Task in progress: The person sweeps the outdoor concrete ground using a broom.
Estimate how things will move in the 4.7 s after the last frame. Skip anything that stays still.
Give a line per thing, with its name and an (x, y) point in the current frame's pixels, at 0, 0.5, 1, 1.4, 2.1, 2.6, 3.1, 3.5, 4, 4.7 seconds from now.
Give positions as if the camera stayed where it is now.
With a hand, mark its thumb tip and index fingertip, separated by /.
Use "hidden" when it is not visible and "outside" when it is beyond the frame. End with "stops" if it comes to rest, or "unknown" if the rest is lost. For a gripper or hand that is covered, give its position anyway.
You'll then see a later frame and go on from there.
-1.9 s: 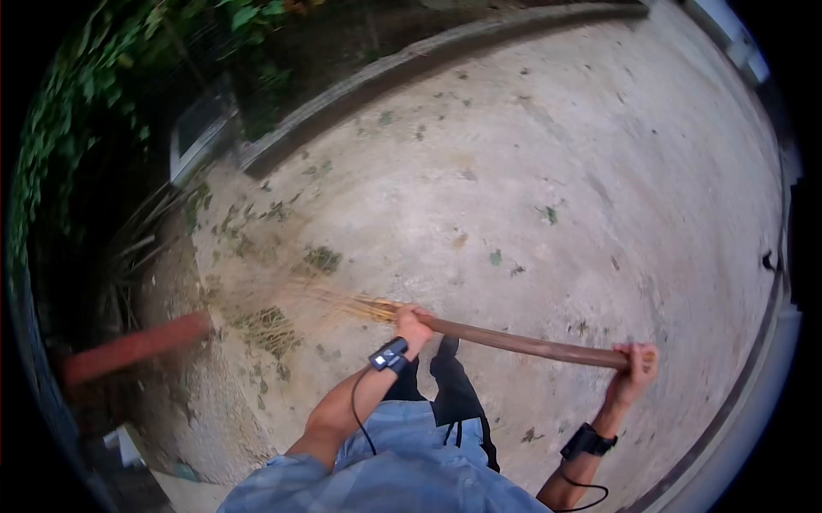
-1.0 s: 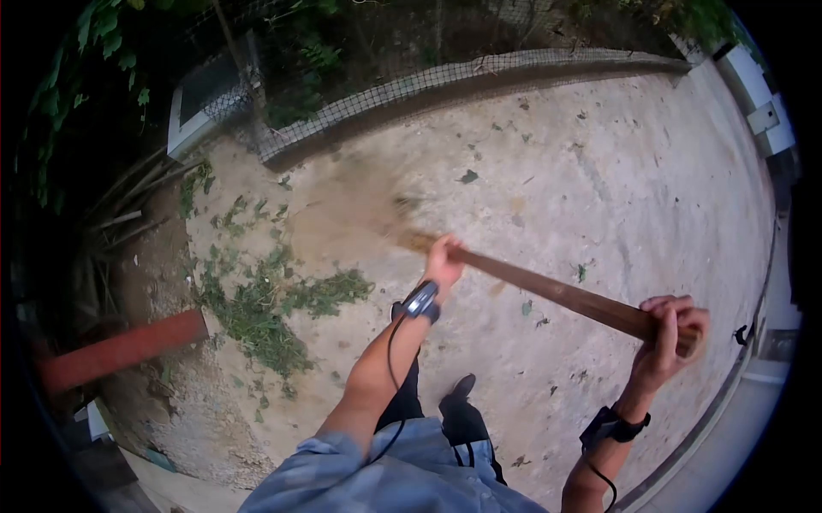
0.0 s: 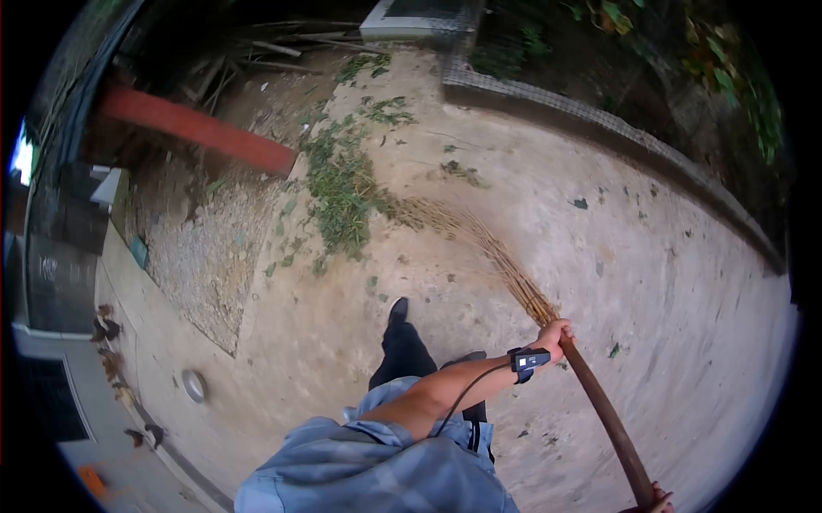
twig broom with wooden handle: (546, 318) (320, 260) (215, 264) (260, 368) (250, 388) (263, 220) (302, 59) outside outside (365, 2)
pile of green leaves and weeds: (340, 190) (249, 157) (202, 191) (180, 243) (164, 284) (238, 224) stops
left hand: (570, 319)/(566, 324) (363, 263)/(364, 266) (245, 271)/(246, 271) (288, 369)/(287, 371) (279, 393)/(275, 396) (311, 235)/(306, 238) (345, 74)/(339, 76) (373, 19)/(368, 21) (391, 19)/(389, 19) (387, 20)/(387, 21)
right hand: (675, 490)/(663, 499) (449, 330)/(446, 345) (288, 320)/(293, 327) (391, 505)/(388, 503) outside (234, 453)/(241, 454) (307, 12)/(314, 23) outside outside outside

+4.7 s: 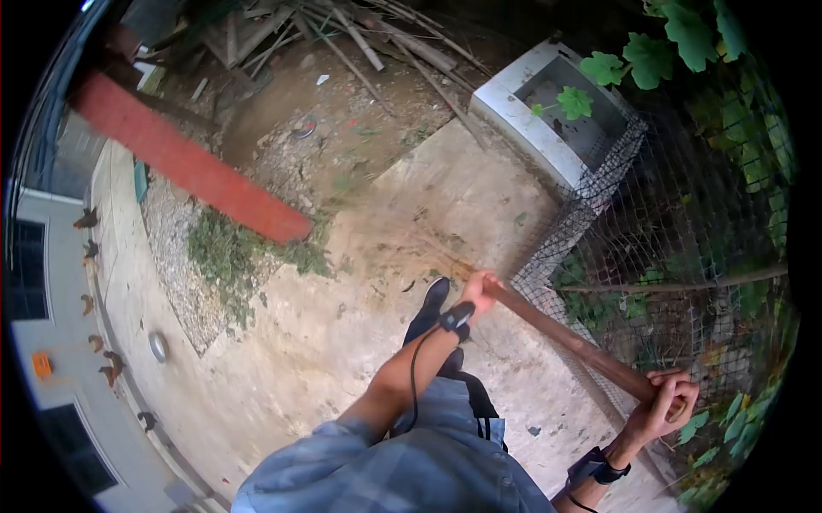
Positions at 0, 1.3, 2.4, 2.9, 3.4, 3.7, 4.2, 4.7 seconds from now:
twig broom with wooden handle: (470, 277) (307, 412) outside (322, 506) outside outside (257, 505) (213, 467)
left hand: (491, 268)/(488, 272) (353, 379)/(351, 382) outside (352, 489)/(349, 491) outside outside/(361, 512) outside (236, 471)/(234, 470)
right hand: (676, 381)/(671, 392) outside outside outside outside outside outside outside

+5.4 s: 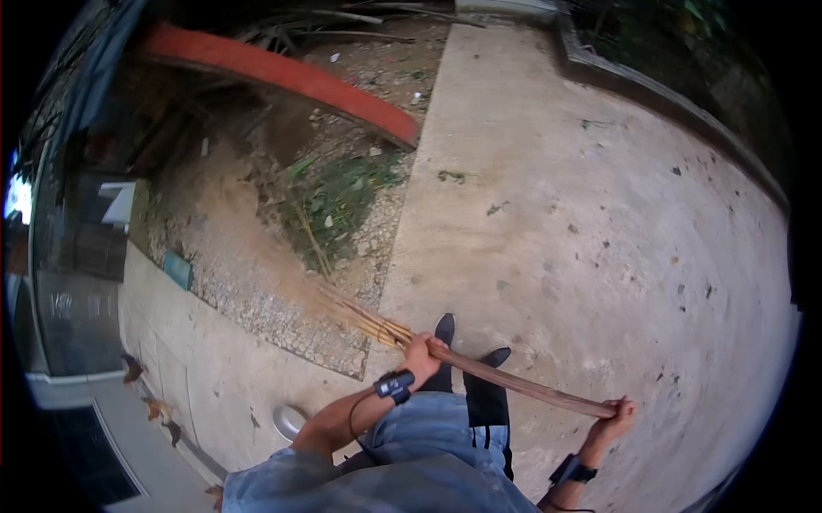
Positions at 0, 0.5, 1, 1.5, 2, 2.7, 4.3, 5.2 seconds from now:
twig broom with wooden handle: (406, 340) (553, 386) (512, 317) (404, 334) (453, 362) (574, 360) (611, 368) (738, 371)
left hand: (431, 335)/(428, 339) (581, 387)/(577, 392) (522, 308)/(517, 312) (431, 327)/(425, 338) (484, 350)/(477, 363) (609, 320)/(608, 323) (624, 354)/(624, 358) (753, 409)/(749, 418)

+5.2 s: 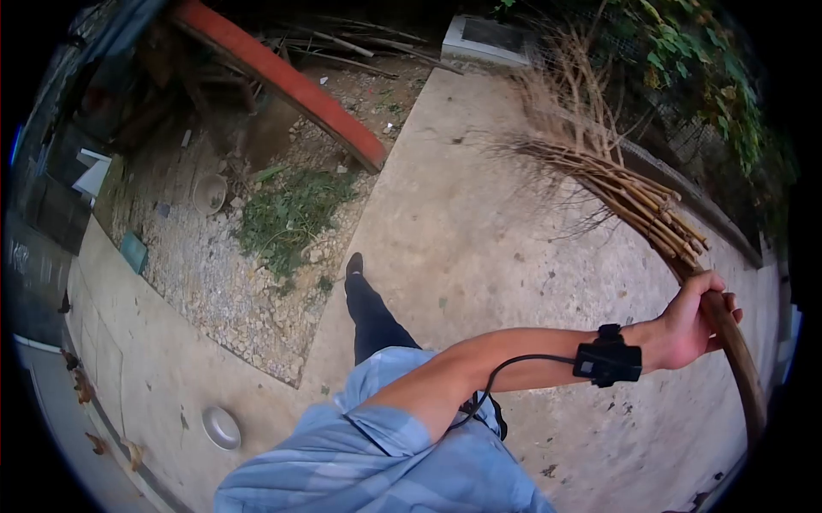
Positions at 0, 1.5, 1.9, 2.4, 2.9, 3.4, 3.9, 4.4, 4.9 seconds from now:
twig broom with wooden handle: (685, 264) (564, 239) (615, 286) (702, 253) (638, 325) (561, 315) (552, 303) (590, 318) (605, 331)
left hand: (721, 283)/(721, 297) (604, 247)/(604, 254) (662, 289)/(663, 301) (741, 270)/(741, 283) (678, 328)/(678, 336) (592, 326)/(593, 331) (582, 321)/(583, 325) (629, 310)/(632, 321) (651, 327)/(654, 341)

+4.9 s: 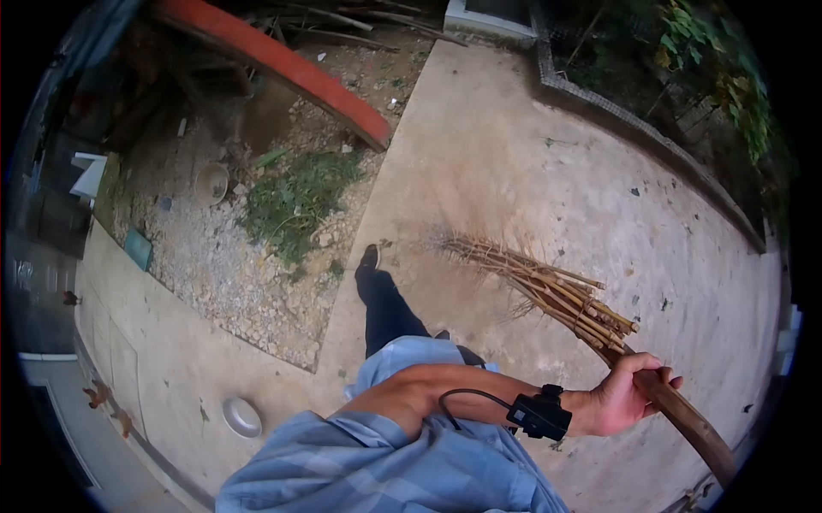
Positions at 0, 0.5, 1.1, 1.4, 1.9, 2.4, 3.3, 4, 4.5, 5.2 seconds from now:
twig broom with wooden handle: (619, 353) (655, 344) (717, 287) (554, 349) (384, 369) (344, 328) (640, 163) (529, 82) (546, 71) (569, 58)
left hand: (660, 360)/(660, 374) (696, 356)/(693, 370) (750, 325)/(743, 337) unknown

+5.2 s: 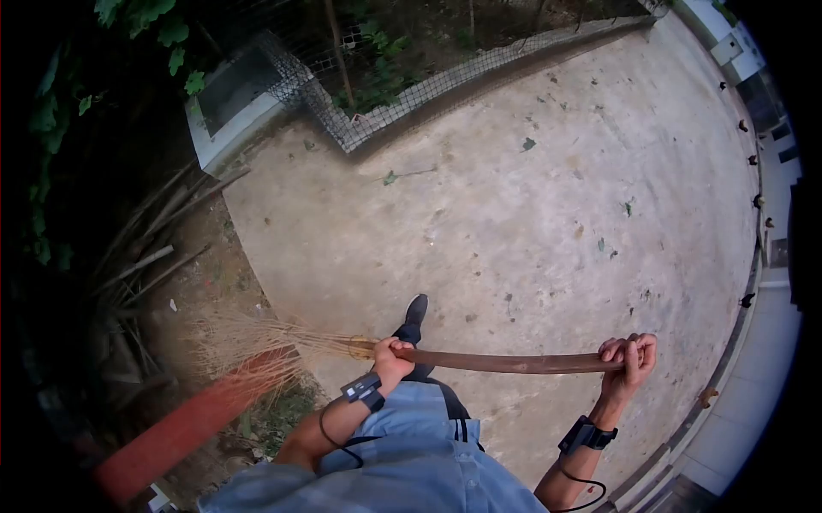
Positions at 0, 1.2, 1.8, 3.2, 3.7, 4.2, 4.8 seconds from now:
twig broom with wooden handle: (372, 349) (277, 200) (297, 142) (252, 253) (277, 321) (279, 376) (212, 204)
left hand: (397, 337)/(391, 344) (318, 228)/(313, 234) (342, 155)/(340, 162) (285, 250)/(282, 256) (325, 336)/(319, 339) (292, 376)/(287, 378) (261, 226)/(255, 228)
right hand: (636, 340)/(636, 347) (411, 44)/(418, 43) outside (431, 308)/(429, 310) (294, 504)/(295, 510) outside (166, 320)/(172, 328)

